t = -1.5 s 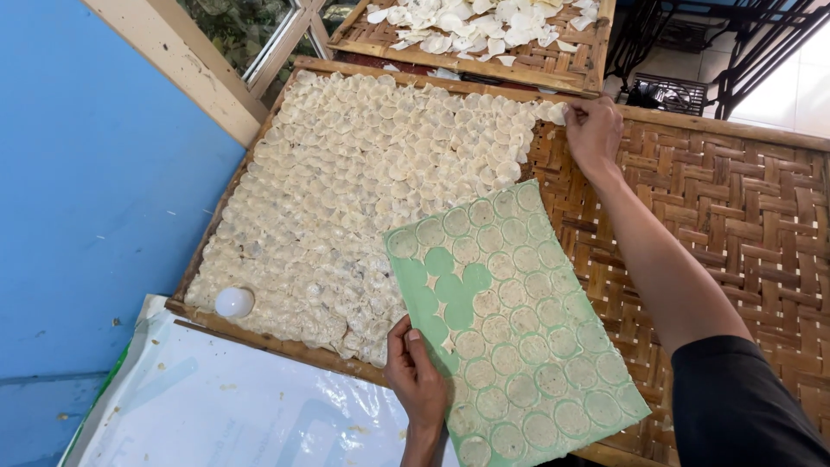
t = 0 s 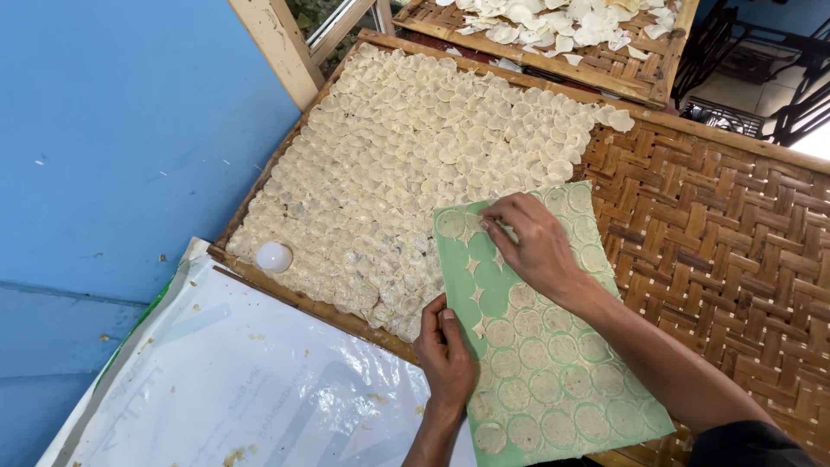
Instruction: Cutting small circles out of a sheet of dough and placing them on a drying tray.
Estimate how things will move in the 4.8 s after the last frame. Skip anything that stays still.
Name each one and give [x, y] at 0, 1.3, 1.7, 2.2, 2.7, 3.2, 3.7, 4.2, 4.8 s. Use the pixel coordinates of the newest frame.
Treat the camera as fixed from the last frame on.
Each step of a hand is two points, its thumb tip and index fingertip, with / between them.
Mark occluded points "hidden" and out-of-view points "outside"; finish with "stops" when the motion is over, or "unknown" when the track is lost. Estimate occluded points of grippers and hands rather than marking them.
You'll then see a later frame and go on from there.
small dough circle: [482, 221] [480, 277] [482, 265] [613, 177] [635, 128] [640, 122] [635, 128] stops
left hand: [449, 314]/[455, 297] [469, 312]/[458, 291] [472, 309]/[468, 301] [472, 318]/[474, 309] [470, 321]/[474, 312] [470, 321]/[474, 312] [465, 315]/[468, 312] [472, 314]/[465, 317] [470, 311]/[458, 298]
right hand: [488, 225]/[486, 213] [492, 278]/[487, 271] [497, 268]/[493, 260] [624, 185]/[626, 175] [649, 126]/[649, 122] [653, 120]/[654, 115] [594, 167]/[597, 154] [477, 233]/[474, 222] [458, 235]/[463, 226]

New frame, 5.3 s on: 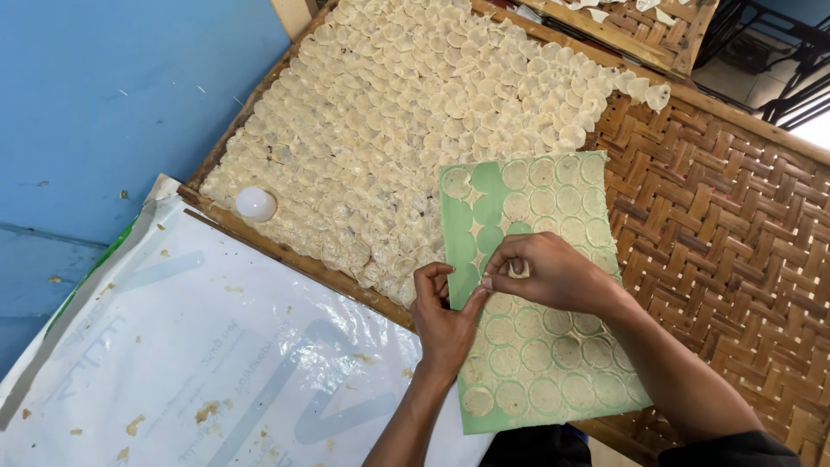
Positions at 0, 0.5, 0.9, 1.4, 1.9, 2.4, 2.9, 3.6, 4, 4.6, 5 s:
right hand: [491, 282]/[497, 280] [501, 264]/[484, 261] [493, 266]/[489, 263] [491, 262]/[497, 257] [495, 224]/[483, 218] [499, 212]/[481, 200] [460, 195]/[465, 189] [462, 192]/[457, 188] [461, 191]/[459, 185] [463, 188]/[466, 187] [478, 179]/[476, 171]

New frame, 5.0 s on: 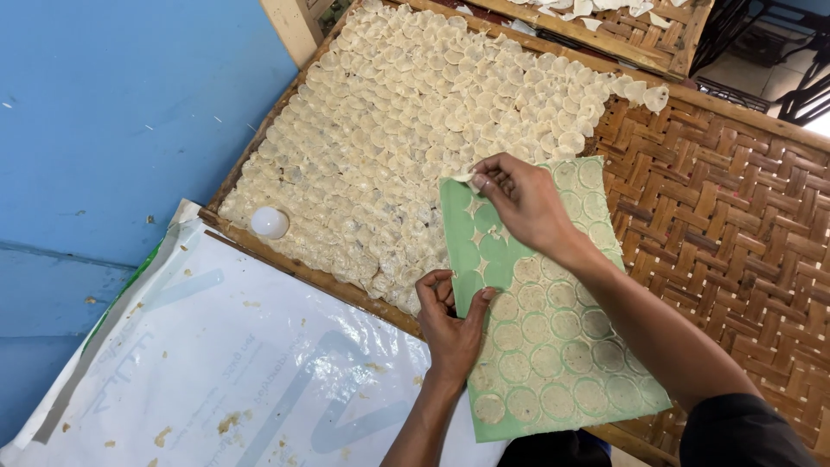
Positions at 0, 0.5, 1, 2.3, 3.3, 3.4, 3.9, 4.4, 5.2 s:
small dough circle: [467, 180] [620, 134] [671, 108] [675, 97] stops
small dough circle: [514, 180] [514, 180] [514, 180] [514, 180] [514, 183] [514, 181] [514, 178] [521, 178] [540, 167]
left hand: [490, 289]/[451, 275] [487, 289]/[453, 273] [488, 291]/[454, 274] [459, 286]/[451, 272] [468, 286]/[453, 272] stops
right hand: [478, 183]/[476, 175] [630, 132]/[622, 138] [683, 107]/[684, 107] [666, 105]/[668, 102] [516, 194]/[520, 183] [522, 188]/[522, 179] [522, 187]/[522, 180] [536, 178]/[530, 169] [549, 170]/[549, 158]

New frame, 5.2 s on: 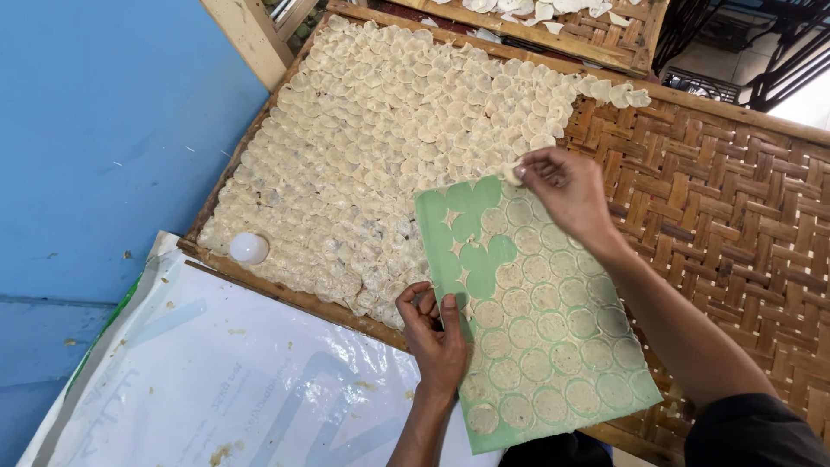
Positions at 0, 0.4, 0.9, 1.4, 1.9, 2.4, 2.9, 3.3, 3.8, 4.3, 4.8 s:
small dough circle: [514, 174] [615, 135] [654, 101] stops
right hand: [522, 176]/[522, 165] [626, 134]/[626, 130] [663, 98]/[671, 86] [667, 94]/[667, 102] [662, 98]/[666, 94] [662, 95]/[667, 89] [670, 92]/[666, 93] [658, 95]/[665, 95] [665, 96]/[668, 97] [662, 102]/[665, 101] [682, 104]/[691, 74]

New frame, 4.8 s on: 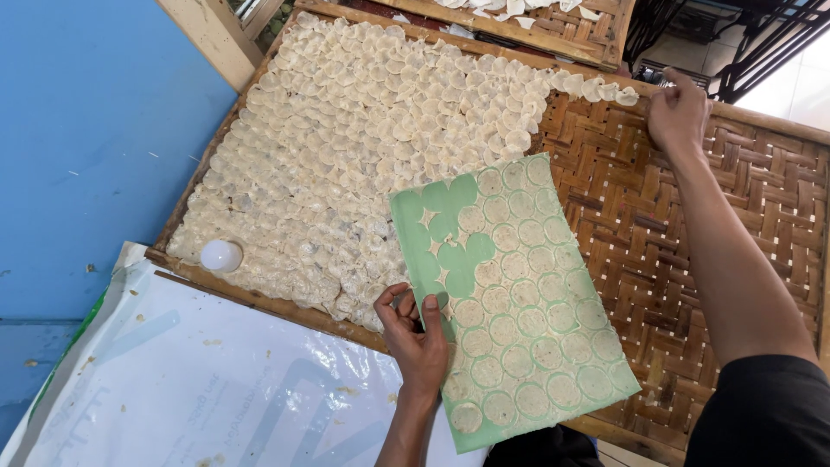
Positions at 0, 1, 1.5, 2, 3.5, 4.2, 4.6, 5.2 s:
small dough circle: [471, 219] [475, 221] [492, 231] [604, 155] [632, 115] [642, 104] stops
right hand: [662, 101]/[670, 72] [483, 225]/[484, 212] [506, 228]/[502, 216] [619, 143]/[619, 139] [650, 106]/[649, 100] [653, 106]/[653, 94] [659, 100]/[665, 87] [652, 105]/[663, 103]

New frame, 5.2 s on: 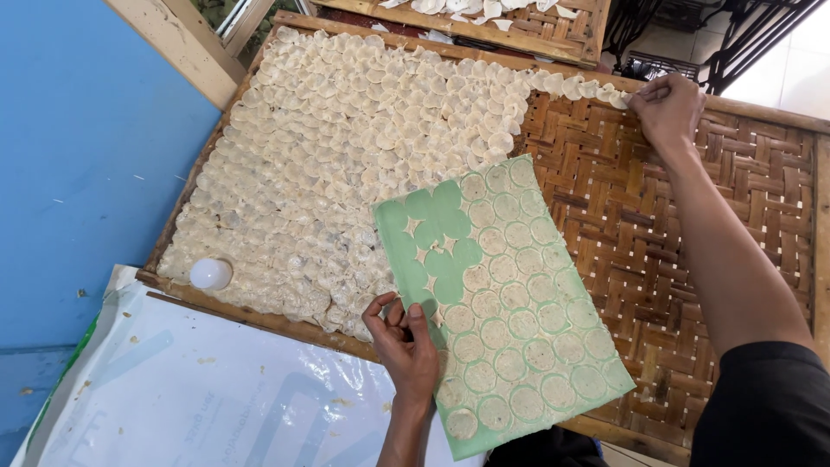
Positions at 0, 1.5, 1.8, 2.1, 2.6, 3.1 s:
small dough circle: [476, 279] [472, 279] [474, 280] [474, 278] [607, 128] [632, 96]
right hand: [632, 99]/[643, 96] [482, 282]/[482, 269] [484, 282]/[481, 272] [488, 278]/[485, 270] [617, 126]/[619, 124] [645, 99]/[649, 91]

